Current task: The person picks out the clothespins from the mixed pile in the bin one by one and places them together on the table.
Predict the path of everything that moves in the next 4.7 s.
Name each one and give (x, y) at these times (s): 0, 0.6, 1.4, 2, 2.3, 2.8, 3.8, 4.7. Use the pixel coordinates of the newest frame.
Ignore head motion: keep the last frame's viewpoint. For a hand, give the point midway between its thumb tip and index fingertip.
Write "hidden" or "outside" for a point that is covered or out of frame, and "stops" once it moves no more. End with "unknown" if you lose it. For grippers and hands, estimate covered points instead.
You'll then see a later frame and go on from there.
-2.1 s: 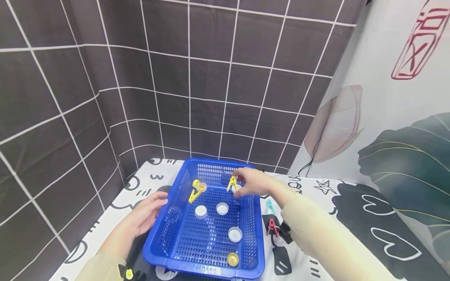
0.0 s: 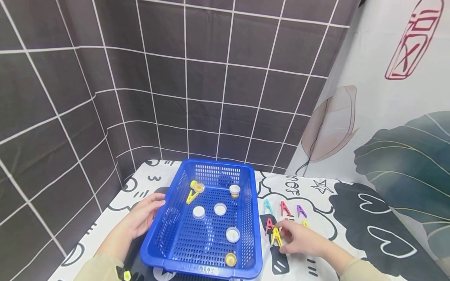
yellow clothespin: (276, 237) (272, 250) stops
right hand: (279, 241) (275, 254) (275, 255) (276, 243) (276, 228) (264, 210) (233, 188) (206, 183)

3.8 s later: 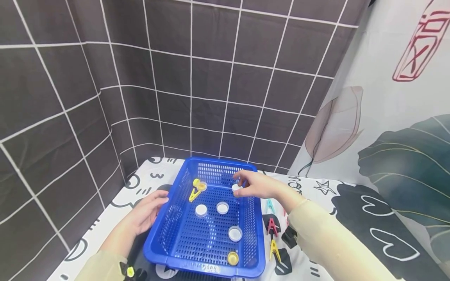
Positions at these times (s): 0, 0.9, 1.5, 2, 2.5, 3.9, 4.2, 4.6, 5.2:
yellow clothespin: (194, 195) (194, 195) (194, 195) (194, 195) (194, 195) (192, 200) (192, 200) (191, 202) (191, 206)
right hand: (236, 187) (209, 182) (202, 186) (204, 188) (200, 191) (197, 198) (196, 199) (194, 200) (197, 206)

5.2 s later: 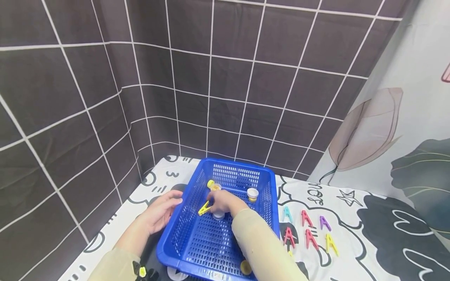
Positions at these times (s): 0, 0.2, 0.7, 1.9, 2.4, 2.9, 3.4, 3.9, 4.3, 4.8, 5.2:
yellow clothespin: (205, 208) (205, 209) (204, 209) (228, 177) (243, 172) (268, 180) (287, 194) (298, 223) (306, 236) (313, 256) (315, 260)
right hand: (210, 208) (210, 209) (209, 209) (234, 178) (250, 174) (277, 183) (295, 199) (306, 230) (315, 246) (321, 267) (323, 272)

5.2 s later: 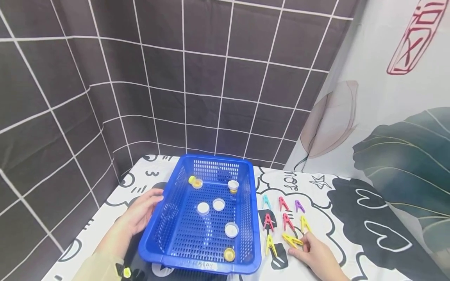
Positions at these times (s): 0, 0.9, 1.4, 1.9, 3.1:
right hand: (298, 251) (300, 259) (299, 260) unknown

